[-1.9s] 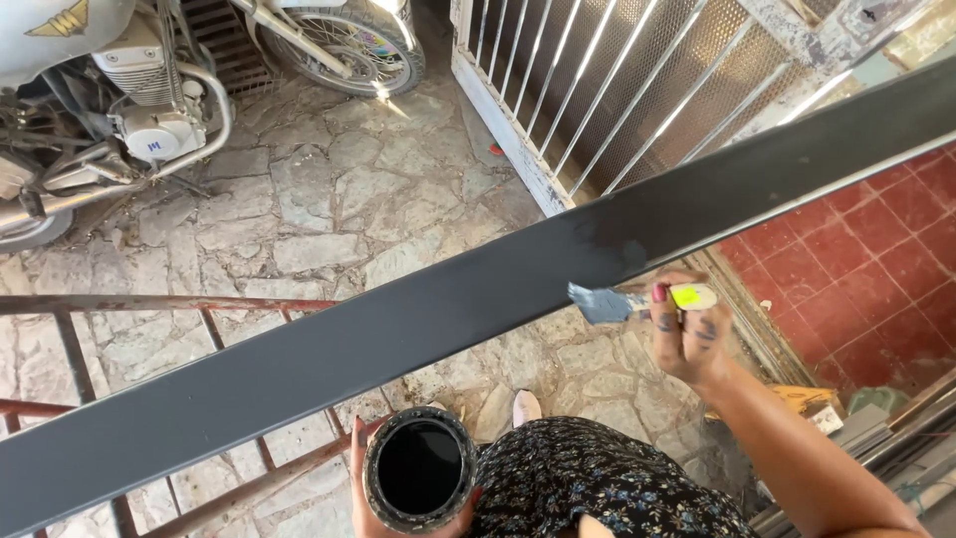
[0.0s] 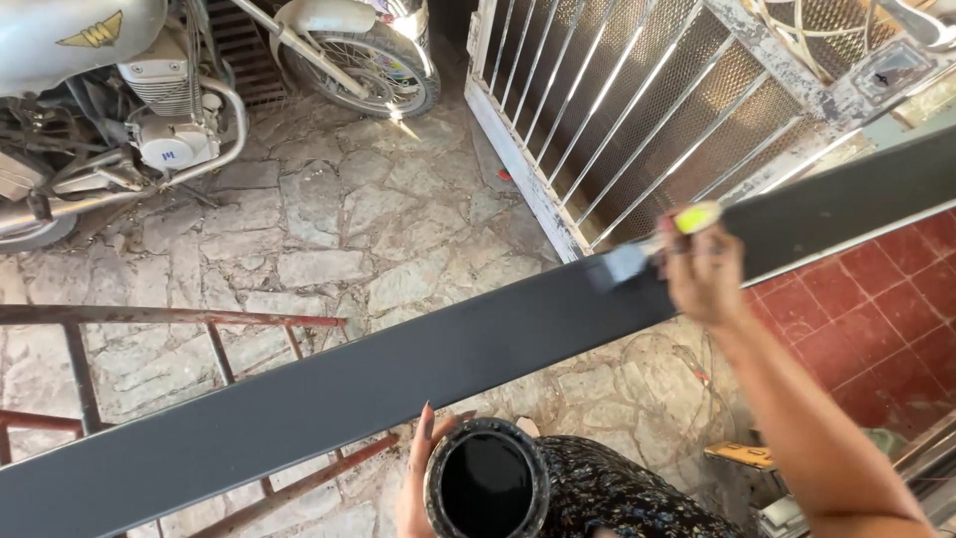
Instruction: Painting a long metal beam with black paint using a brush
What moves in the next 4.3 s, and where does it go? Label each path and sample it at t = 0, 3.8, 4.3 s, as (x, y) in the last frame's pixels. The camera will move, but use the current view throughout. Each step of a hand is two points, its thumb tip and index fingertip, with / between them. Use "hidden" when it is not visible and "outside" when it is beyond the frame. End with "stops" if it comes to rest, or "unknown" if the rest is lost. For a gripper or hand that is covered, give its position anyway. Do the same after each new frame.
small can of black paint: (487, 480) (528, 461) (667, 440)
wooden paintbrush with yellow sticker: (654, 245) (800, 267) (735, 300)
left hand: (488, 486)/(420, 409) (593, 487)/(475, 389) (720, 473)/(590, 380)
right hand: (677, 225)/(668, 227) (822, 255)/(812, 250) (758, 288)/(753, 284)

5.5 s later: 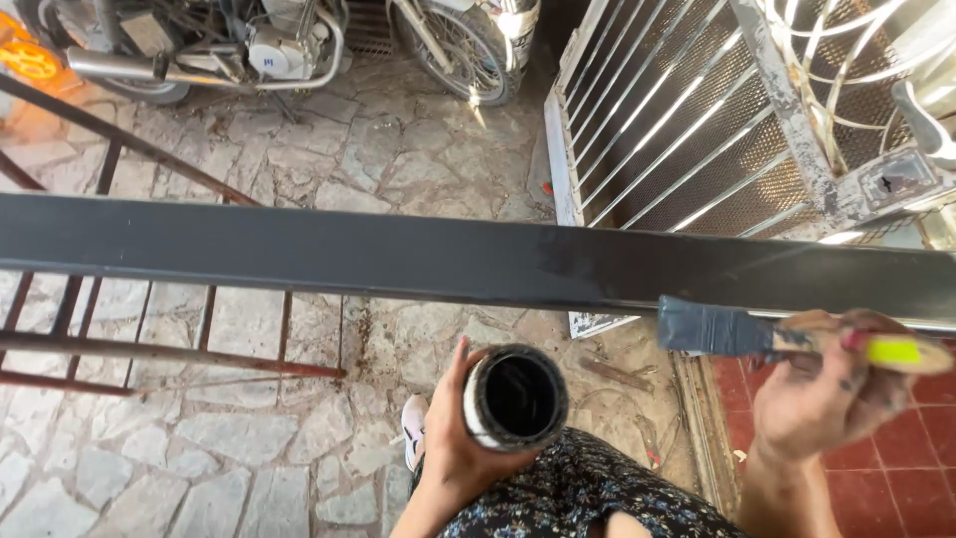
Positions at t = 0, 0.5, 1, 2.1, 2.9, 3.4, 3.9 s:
small can of black paint: (514, 399) (575, 400) (580, 392) (438, 373) (353, 332) (370, 352) (366, 323)
wooden paintbrush with yellow sticker: (799, 339) (639, 378) (662, 371) (691, 226) (715, 208) (661, 198) (593, 223)
left hand: (542, 444)/(456, 342) (590, 441)/(518, 346) (597, 437)/(518, 338) (477, 413)/(377, 317) (335, 325)/(328, 270) (341, 274)/(385, 289) (348, 288)/(359, 259)
right hand: (839, 334)/(852, 333) (631, 375)/(628, 371) (667, 356)/(658, 353) (718, 199)/(708, 210) (732, 182)/(719, 191) (688, 172)/(676, 186) (633, 195)/(635, 200)

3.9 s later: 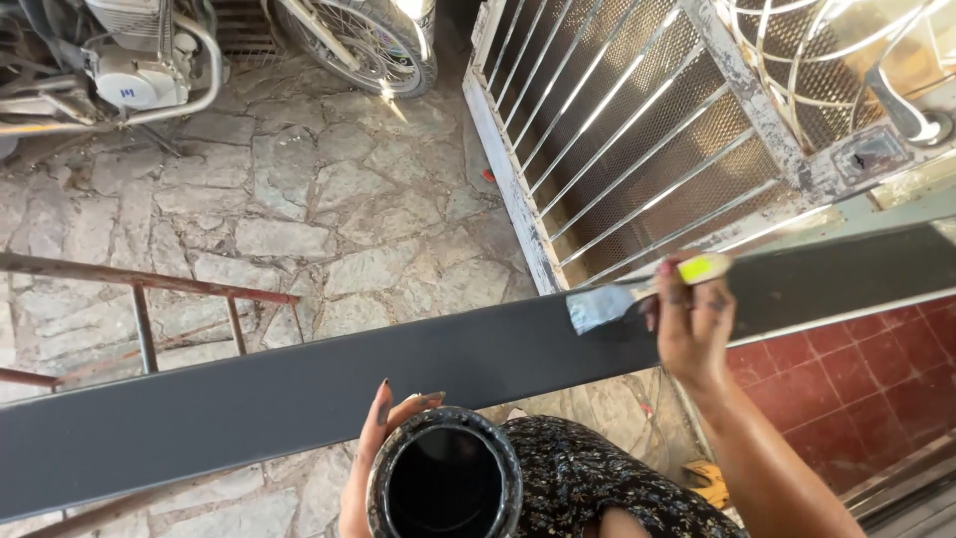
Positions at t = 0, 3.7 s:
wooden paintbrush with yellow sticker: (648, 290) (613, 285)
right hand: (692, 261)/(688, 260) (648, 266)/(639, 262)

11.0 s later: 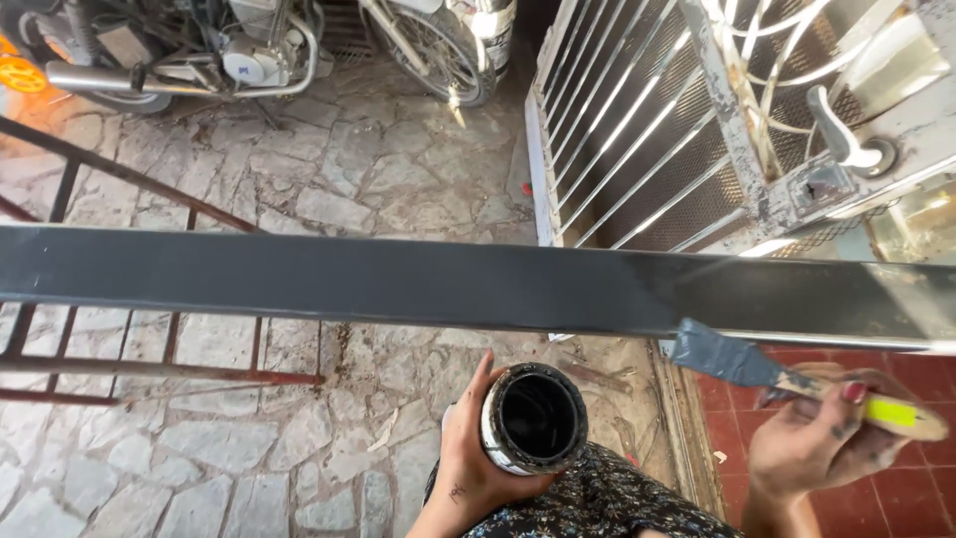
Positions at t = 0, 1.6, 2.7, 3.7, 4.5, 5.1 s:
small can of black paint: (533, 420) (489, 363) (478, 315) (482, 386) (468, 393) (447, 382)
wooden paintbrush with yellow sticker: (804, 386) (670, 403) (629, 313) (833, 257) (818, 245) (673, 221)
left hand: (558, 471)/(485, 356) (501, 422)/(453, 272) (487, 372)/(434, 244) (429, 386)/(427, 337) (420, 390)/(412, 345) (409, 392)/(396, 334)
right hand: (847, 386)/(853, 381) (714, 411)/(725, 405) (677, 301)/(671, 303) (845, 235)/(845, 238) (832, 223)/(833, 226) (697, 207)/(697, 206)

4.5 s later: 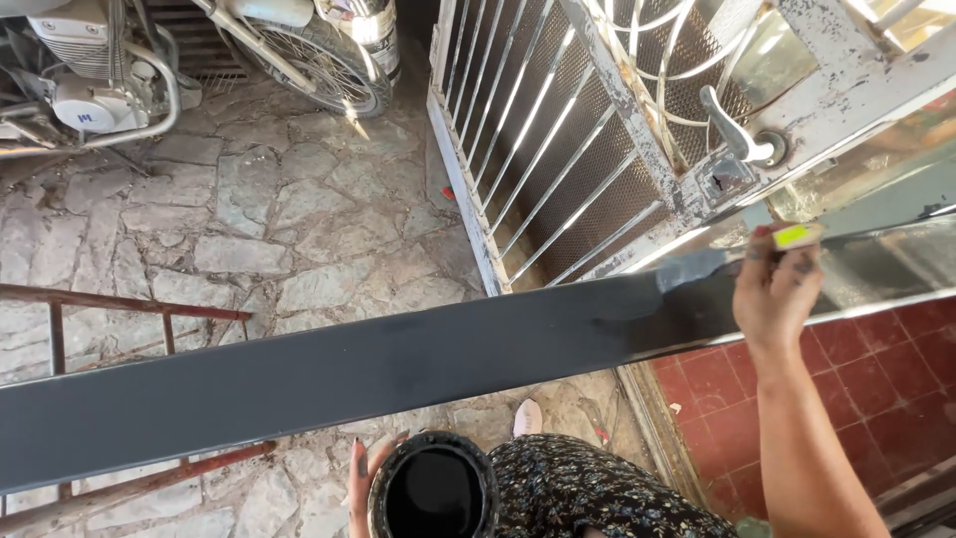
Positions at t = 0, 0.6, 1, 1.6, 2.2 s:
small can of black paint: (433, 490) (407, 487) (409, 479) (434, 473) (420, 463)
wooden paintbrush with yellow sticker: (739, 253) (604, 257) (692, 273) (648, 294) (810, 298)
left hand: (378, 510)/(358, 448) (365, 520)/(337, 443) (335, 436)/(352, 426) (329, 416)/(354, 414) (329, 417)/(359, 414)
right hand: (748, 230)/(749, 231) (624, 241)/(623, 238) (715, 255)/(725, 252) (706, 284)/(694, 271) (816, 281)/(811, 280)

